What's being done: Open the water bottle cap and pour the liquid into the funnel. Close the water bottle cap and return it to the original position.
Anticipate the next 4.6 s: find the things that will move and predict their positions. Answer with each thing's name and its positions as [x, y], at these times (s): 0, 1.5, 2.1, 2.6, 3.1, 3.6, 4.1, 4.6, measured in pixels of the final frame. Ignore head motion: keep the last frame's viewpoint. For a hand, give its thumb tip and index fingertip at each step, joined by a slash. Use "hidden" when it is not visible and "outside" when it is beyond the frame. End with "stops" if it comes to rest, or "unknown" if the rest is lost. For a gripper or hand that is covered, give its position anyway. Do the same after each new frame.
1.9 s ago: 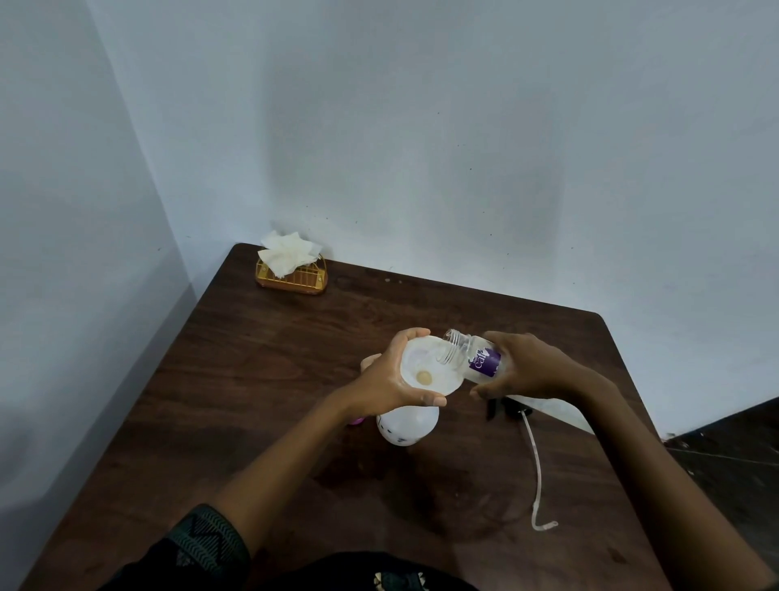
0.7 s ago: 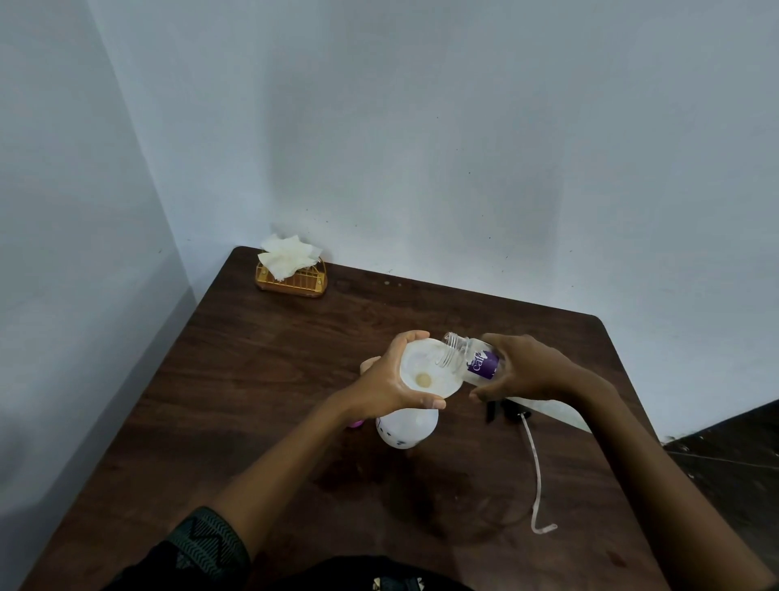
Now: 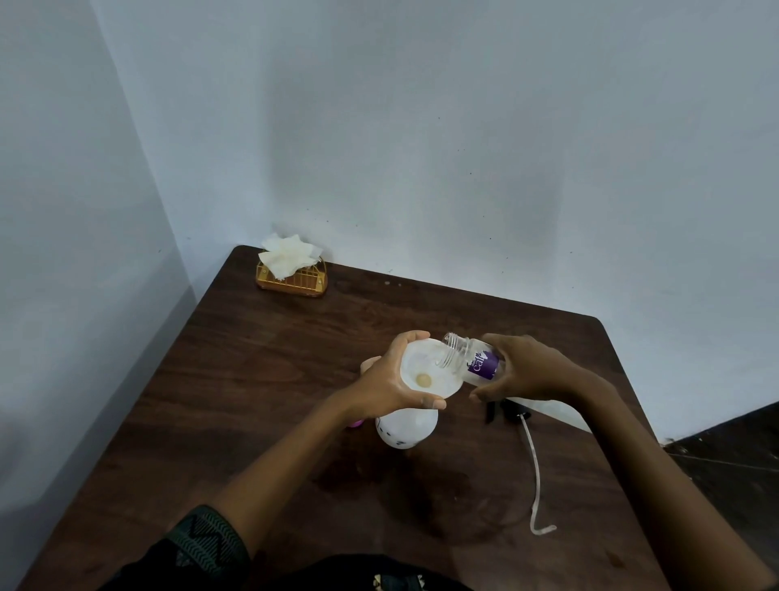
clear water bottle with purple label: [511, 379] [512, 380] [513, 381] [529, 367] [552, 330] [548, 334] [550, 338] [551, 359]
purple bottle cap: [355, 423] [355, 423] [355, 423] [355, 423] [355, 423] [355, 423] [353, 398] [564, 233]
left hand: [452, 404]/[433, 333] [452, 404]/[432, 333] [454, 404]/[434, 333] [455, 403]/[433, 333] [452, 404]/[434, 334] [356, 349]/[363, 325] [358, 409]/[350, 372] [515, 252]/[498, 223]
right hand: [466, 393]/[478, 365] [468, 394]/[478, 362] [468, 397]/[484, 366] [487, 359]/[494, 329] [550, 305]/[546, 292] [538, 315]/[537, 298] [540, 322]/[530, 303] [514, 346]/[524, 312]

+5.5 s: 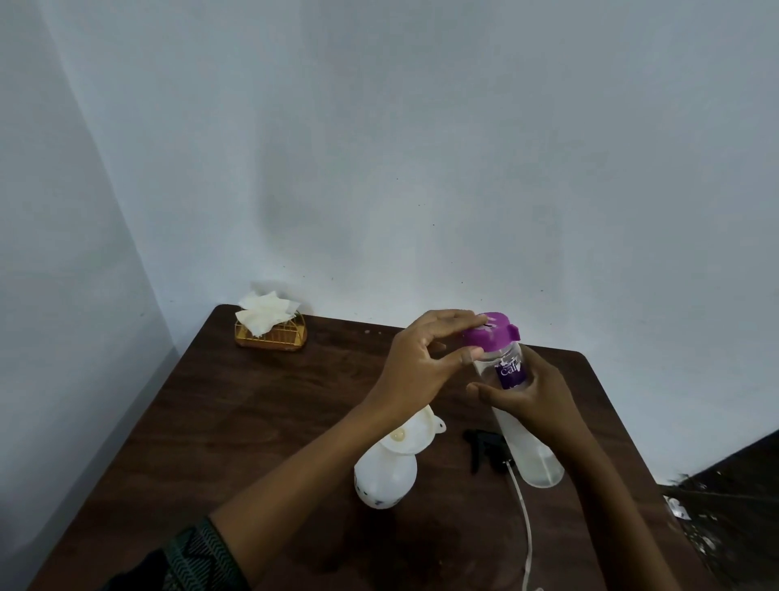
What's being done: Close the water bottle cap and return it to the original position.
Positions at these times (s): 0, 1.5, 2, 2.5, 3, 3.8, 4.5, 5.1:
clear water bottle with purple label: [519, 411] [510, 404] [511, 401] [512, 402] [510, 399] [494, 372] [385, 329] [345, 302]
purple bottle cap: [491, 331] [473, 340] [469, 339] [472, 340] [474, 341] [460, 325] [398, 282] [350, 267]
left hand: [481, 347]/[482, 312] [482, 329]/[490, 310] [488, 329]/[472, 312] [484, 344]/[488, 307] [493, 335]/[489, 301] [476, 352]/[477, 306] [362, 305]/[363, 282] [312, 352]/[315, 338]
right hand: [469, 389]/[483, 350] [458, 389]/[477, 350] [457, 388]/[480, 354] [458, 390]/[482, 356] [456, 388]/[477, 348] [445, 375]/[464, 339] [376, 316]/[394, 287] [336, 292]/[351, 269]

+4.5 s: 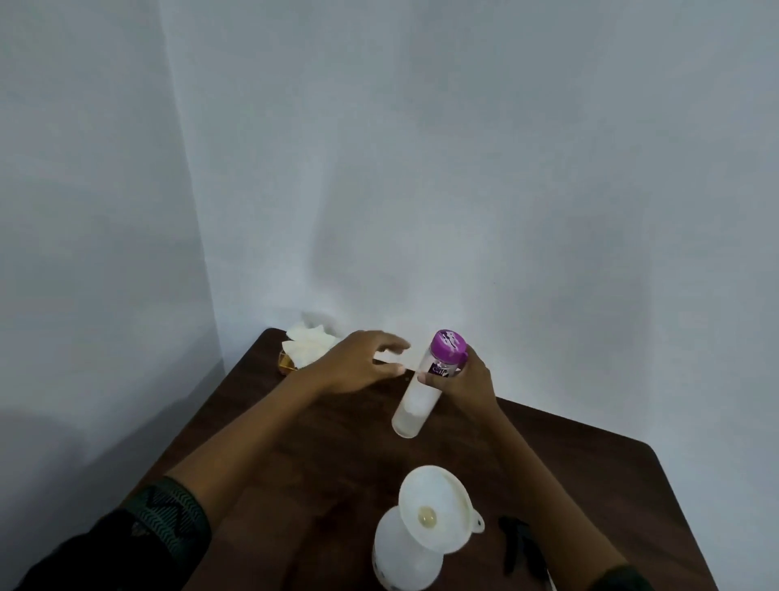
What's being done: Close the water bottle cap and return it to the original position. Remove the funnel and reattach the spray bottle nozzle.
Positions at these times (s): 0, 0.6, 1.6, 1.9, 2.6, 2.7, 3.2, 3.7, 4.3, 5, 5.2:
clear water bottle with purple label: [426, 390] [387, 349] stops
purple bottle cap: [448, 346] [399, 316] stops
left hand: [406, 368]/[410, 340] [347, 401]/[353, 385] [403, 482]/[410, 460] [408, 486]/[408, 466] [405, 482]/[411, 463] [404, 483]/[411, 464] [402, 484]/[411, 465] [396, 488]/[409, 470] [393, 488]/[403, 474] [382, 474]/[400, 477] [389, 478]/[402, 476]
right hand: [419, 377]/[442, 347] [380, 338]/[399, 316] [483, 499]/[475, 491] [482, 524]/[476, 510] [478, 516]/[469, 507] stops

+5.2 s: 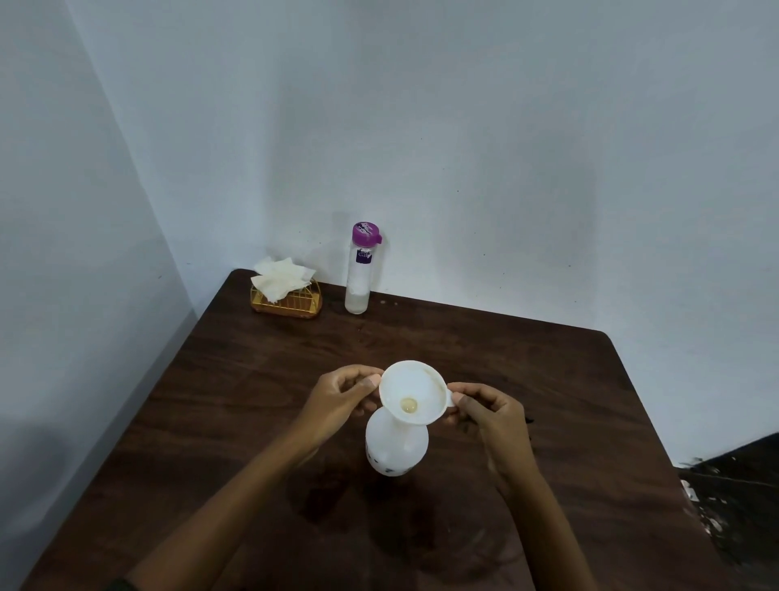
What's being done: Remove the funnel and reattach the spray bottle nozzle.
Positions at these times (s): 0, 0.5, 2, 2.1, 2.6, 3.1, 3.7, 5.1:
white plastic funnel: [414, 392] [417, 372] [396, 304] [395, 308] [404, 312] stops
black spray nozzle with tube: [502, 423] [502, 423] [502, 423] [502, 423] [502, 423] [502, 423] [509, 422] [567, 297]
left hand: [375, 374]/[387, 371] [383, 354]/[390, 346] [378, 318]/[377, 300] [379, 321]/[377, 305] [373, 330]/[374, 317] [409, 383]/[419, 377] [394, 395]/[391, 365] [405, 390]/[405, 386]
right hand: [455, 396]/[447, 386] [457, 378]/[448, 367] [419, 313]/[415, 307] [418, 316]/[415, 310] [430, 330]/[432, 317] [540, 448]/[538, 442] [508, 425]/[523, 441] [547, 300]/[537, 297]

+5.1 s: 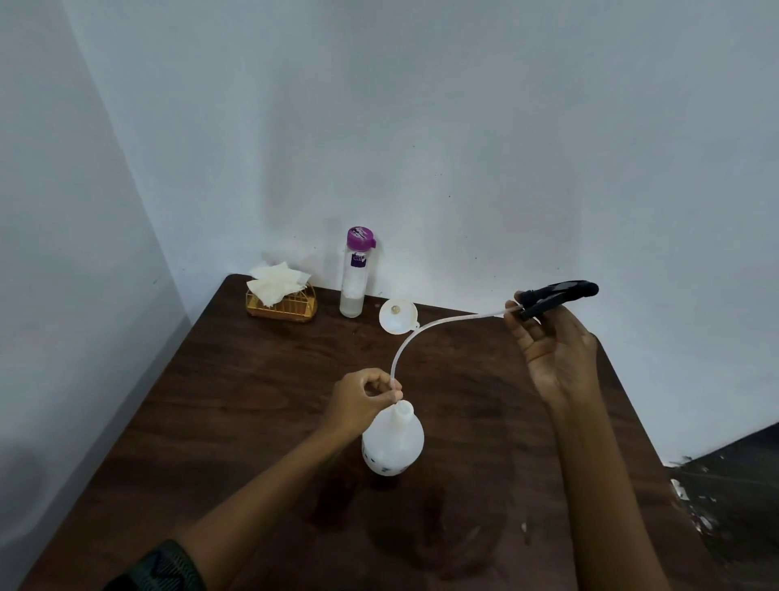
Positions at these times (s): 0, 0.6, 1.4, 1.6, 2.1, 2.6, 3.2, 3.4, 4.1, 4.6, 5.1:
black spray nozzle with tube: [554, 296] [549, 312] [508, 324] [485, 330] [448, 346] [434, 360] [411, 383] [410, 386] [395, 397] stops
left hand: [400, 390]/[400, 386] [401, 379]/[399, 379] [409, 376]/[415, 361] [409, 385]/[412, 382] [409, 400]/[412, 391] [411, 405]/[411, 398] [404, 414]/[404, 385] [405, 413]/[403, 388] [406, 412]/[403, 391] [388, 404]/[398, 382] [384, 406]/[393, 387]
right hand: [536, 299]/[526, 298] [538, 313]/[527, 311] [499, 323]/[490, 320] [480, 329]/[469, 326] [446, 347]/[440, 339] [435, 362]/[429, 352] [412, 396]/[412, 388] [411, 399]/[412, 395] [392, 406]/[404, 402] [394, 412]/[401, 402] [391, 419]/[401, 398]

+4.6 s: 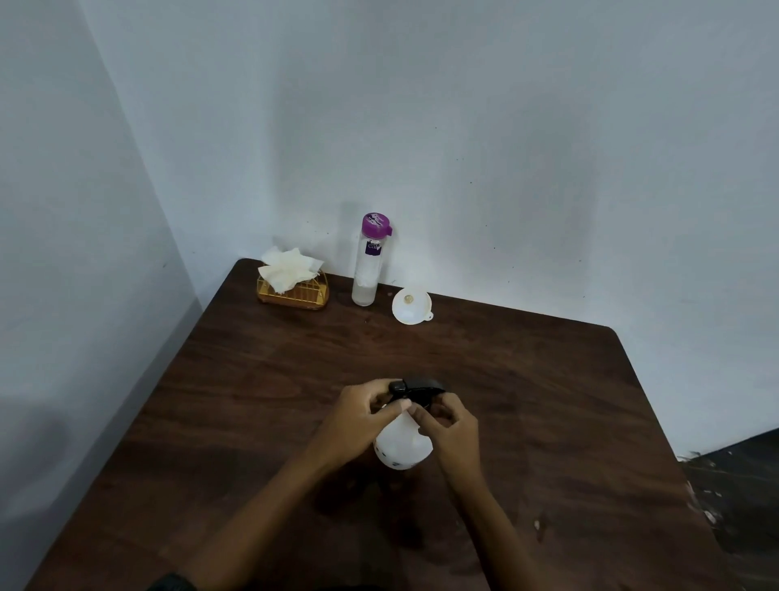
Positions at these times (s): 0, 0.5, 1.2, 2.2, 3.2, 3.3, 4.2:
right hand: [410, 407]/[417, 397] [407, 414]/[417, 393] [402, 415]/[418, 393] [406, 417]/[414, 391] stops

